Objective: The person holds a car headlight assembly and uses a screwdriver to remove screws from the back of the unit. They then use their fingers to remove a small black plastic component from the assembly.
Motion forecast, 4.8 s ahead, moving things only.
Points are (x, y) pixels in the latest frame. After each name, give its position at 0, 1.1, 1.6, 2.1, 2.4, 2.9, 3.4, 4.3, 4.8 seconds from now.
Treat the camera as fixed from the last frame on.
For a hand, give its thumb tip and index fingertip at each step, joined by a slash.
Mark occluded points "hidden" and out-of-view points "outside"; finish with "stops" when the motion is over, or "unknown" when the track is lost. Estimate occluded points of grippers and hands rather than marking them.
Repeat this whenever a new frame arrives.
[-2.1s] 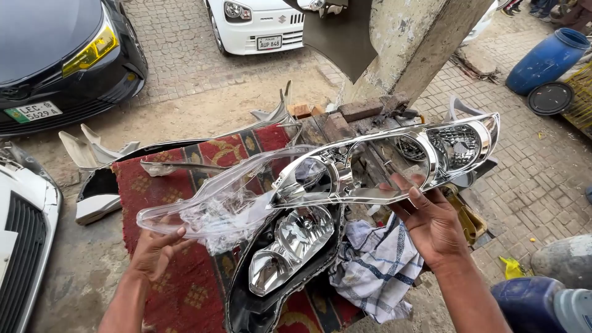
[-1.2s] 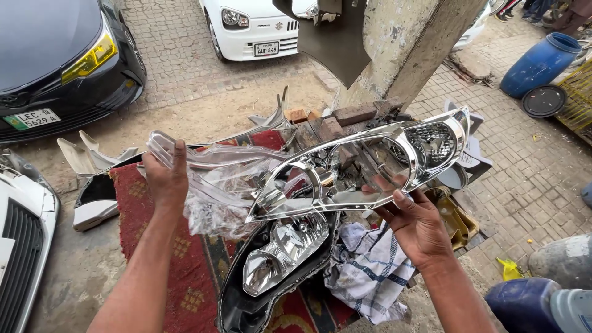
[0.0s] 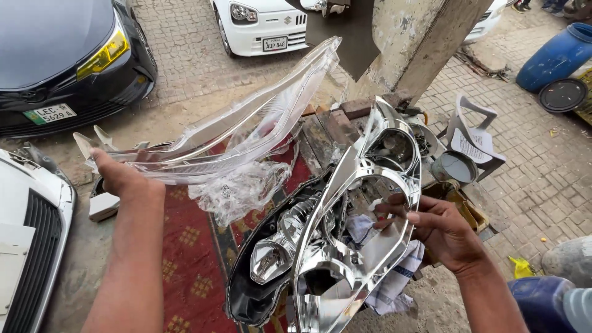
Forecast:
clear headlight lens cover: (236, 130) (260, 138) (245, 127) (247, 126) (266, 135) (260, 146) (247, 152) (230, 164) (253, 190)
chrome headlight bezel: (356, 217) (293, 235) (290, 238) (290, 238) (292, 241) (288, 240) (287, 237) (360, 201) (476, 152)
crumpled clear plastic wrap: (239, 190) (239, 190) (238, 195) (230, 224) stops
left hand: (94, 151)/(117, 154) (119, 159)/(141, 173) (89, 148)/(117, 162) (76, 152)/(113, 162) (121, 153)/(144, 164) (104, 162)/(135, 174) (95, 185)/(124, 192) (75, 188)/(103, 195) (111, 185)/(139, 189)
right hand: (410, 220)/(390, 199) (333, 224)/(343, 226) (270, 198)/(269, 204) (266, 207)/(271, 207) (332, 217)/(345, 222) (324, 227)/(330, 224) (319, 226)/(324, 221) (404, 205)/(409, 203) (487, 169)/(496, 163)

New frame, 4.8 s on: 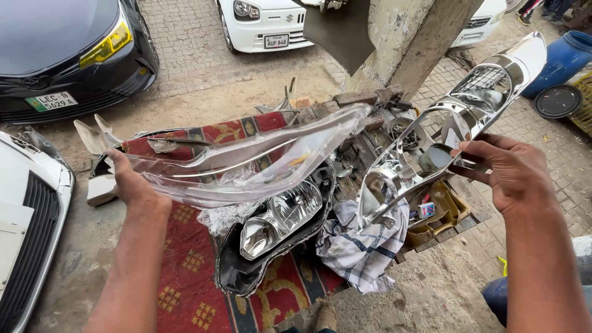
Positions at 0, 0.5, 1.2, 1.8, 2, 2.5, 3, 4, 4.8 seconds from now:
clear headlight lens cover: (245, 165) (274, 189) (297, 215) (305, 224) (300, 223) (302, 211) (309, 229) (315, 195) (306, 188)
chrome headlight bezel: (449, 130) (470, 94) (338, 159) (314, 184) (309, 188) (306, 194) (309, 220) (310, 189) (303, 183)
left hand: (111, 149)/(137, 157) (148, 147)/(178, 163) (176, 152)/(207, 169) (185, 152)/(212, 171) (187, 147)/(211, 167) (179, 147)/(202, 166) (189, 139)/(212, 158) (269, 173)/(268, 163) (268, 182)/(255, 159)
right hand: (457, 145)/(467, 140) (445, 163)/(460, 142) (339, 203)/(335, 192) (316, 225)/(316, 217) (306, 230)/(309, 223) (298, 233)/(304, 235) (374, 211)/(378, 205) (365, 208)/(348, 190) (388, 223)/(365, 189)

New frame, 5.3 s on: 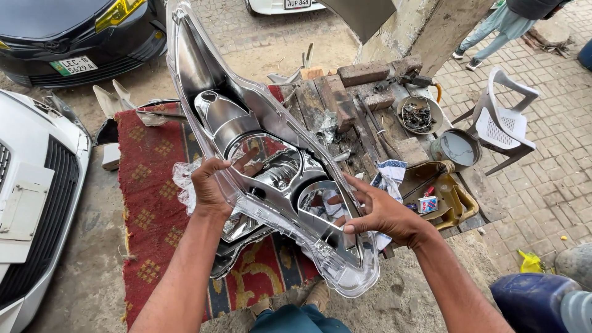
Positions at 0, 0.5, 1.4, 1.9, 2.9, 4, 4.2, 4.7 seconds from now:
clear headlight lens cover: (276, 174) (263, 168) (251, 165) (277, 184) (297, 212) (298, 230) (300, 230) (302, 243)
chrome headlight bezel: (273, 168) (263, 161) (249, 160) (277, 179) (296, 210) (299, 228) (300, 230) (302, 243)
left hand: (231, 170)/(224, 141) (234, 159)/(215, 126) (222, 158)/(221, 139) (239, 157)/(242, 151) (257, 159)/(251, 159) (262, 168)/(252, 177) (267, 168)/(254, 178) (249, 131)/(240, 125)
right hand: (356, 229)/(354, 176) (341, 232)/(345, 169) (334, 214)/(332, 169) (321, 182)/(328, 172) (323, 203)/(331, 214) (336, 201)/(330, 213) (339, 211)/(333, 218) (333, 218)/(327, 228)

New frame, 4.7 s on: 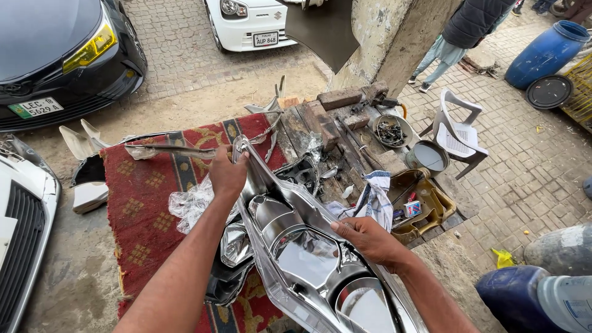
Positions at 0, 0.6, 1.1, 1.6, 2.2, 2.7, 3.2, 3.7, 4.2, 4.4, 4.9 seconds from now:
clear headlight lens cover: (310, 254) (308, 252) (310, 247) (310, 247) (306, 218) (302, 200) (287, 201) (278, 197) (276, 195) (276, 192) (278, 182)
chrome headlight bezel: (310, 254) (310, 255) (312, 247) (312, 247) (306, 215) (302, 195) (287, 194) (279, 189) (278, 187) (279, 184) (281, 179)
left hand: (248, 153)/(237, 149) (242, 152)/(239, 159) (240, 156)/(236, 152) (235, 159)/(237, 157) (271, 194)/(272, 190) (262, 173)/(263, 168) (263, 194)/(258, 191) (252, 198)/(242, 198) (260, 196)/(245, 197) (256, 196)/(245, 195) (268, 191)/(255, 188)
right hand: (338, 225)/(333, 237) (334, 224)/(328, 232) (328, 218)/(335, 214) (325, 220)/(335, 211) (335, 190)/(331, 193) (335, 198)/(334, 185) (310, 204)/(318, 182) (303, 203)/(310, 182) (308, 203)/(313, 185) (310, 202)/(314, 184) (319, 230)/(322, 179)

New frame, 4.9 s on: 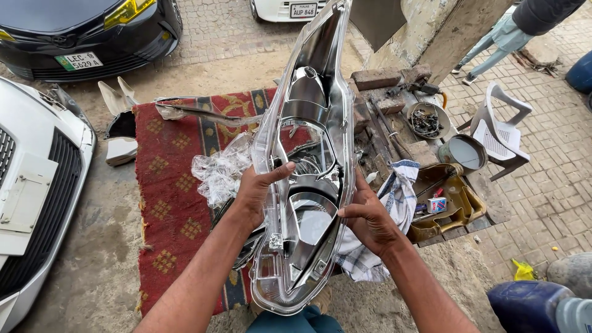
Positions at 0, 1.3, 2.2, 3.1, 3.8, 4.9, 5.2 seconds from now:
clear headlight lens cover: (303, 157) (314, 151) (311, 145) (309, 139) (298, 136) (313, 130) (314, 129)
chrome headlight bezel: (307, 154) (317, 147) (314, 141) (310, 135) (300, 131) (315, 124) (316, 124)
white cloth with blue stripes: (384, 222) (384, 222) (384, 222) (384, 222) (384, 222) (351, 227) (344, 241)
left hand: (293, 165)/(280, 160) (309, 195)/(287, 161) (317, 184)/(304, 171) (303, 187)/(289, 168) (291, 180)/(287, 171) (314, 166)/(302, 158) (320, 166)/(294, 151)
right hand: (339, 212)/(350, 161) (331, 206)/(353, 156) (336, 194)/(346, 161) (325, 204)/(327, 185) (346, 183)/(337, 186) (327, 239)/(344, 230) (319, 253)/(327, 252)

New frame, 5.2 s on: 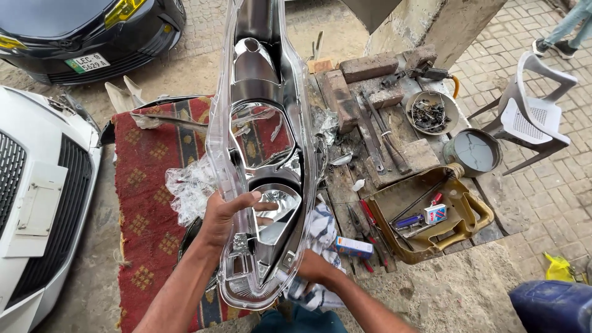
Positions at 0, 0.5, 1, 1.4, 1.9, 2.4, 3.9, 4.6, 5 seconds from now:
clear headlight lens cover: (261, 148) (274, 142) (289, 143) (287, 139) (272, 143) (261, 152) (263, 154) stops
chrome headlight bezel: (263, 142) (275, 136) (292, 135) (289, 132) (275, 134) (265, 143) stops
white cloth with blue stripes: (317, 259) (330, 278) stops
left hand: (260, 195)/(245, 170) (273, 187)/(270, 176) (285, 186)/(281, 169) (282, 182)/(275, 166) (271, 180)/(267, 171) (259, 195)/(256, 180) (273, 201)/(257, 183) (277, 202)/(260, 185) (278, 201)/(261, 185)
right hand: (292, 271)/(299, 271) (309, 249)/(310, 243) (389, 174)/(389, 176) (388, 174)/(390, 175) (385, 161)/(381, 155) (387, 200)/(391, 198) (252, 242)/(245, 247) (249, 242)/(255, 243) (250, 242)/(258, 242)

